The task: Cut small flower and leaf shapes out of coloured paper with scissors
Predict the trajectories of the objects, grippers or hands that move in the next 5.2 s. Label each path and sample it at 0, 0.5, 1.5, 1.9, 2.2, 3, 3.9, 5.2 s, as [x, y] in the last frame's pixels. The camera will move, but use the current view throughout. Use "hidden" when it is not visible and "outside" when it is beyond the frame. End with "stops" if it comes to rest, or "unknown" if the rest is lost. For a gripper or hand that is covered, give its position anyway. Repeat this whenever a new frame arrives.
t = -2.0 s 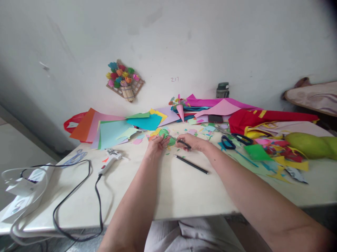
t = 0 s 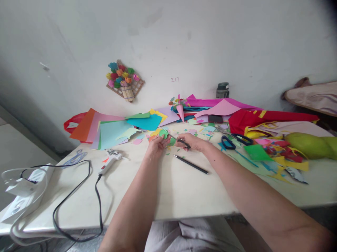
small green paper piece: [164, 133] [164, 134] [166, 137] [167, 138] [167, 138] [169, 138] stops

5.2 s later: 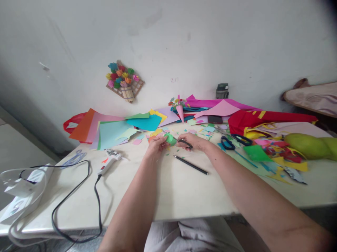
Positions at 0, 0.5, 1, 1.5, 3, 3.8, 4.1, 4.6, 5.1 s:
small green paper piece: [170, 139] [170, 139] [169, 139] [165, 138] stops

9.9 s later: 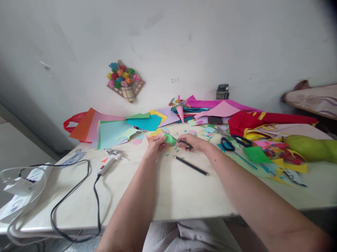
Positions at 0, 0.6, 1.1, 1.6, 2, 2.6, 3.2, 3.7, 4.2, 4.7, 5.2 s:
small green paper piece: [170, 139] [170, 139] [170, 139] [169, 139] [168, 139] [165, 137] [163, 137] [164, 137] [164, 137] stops

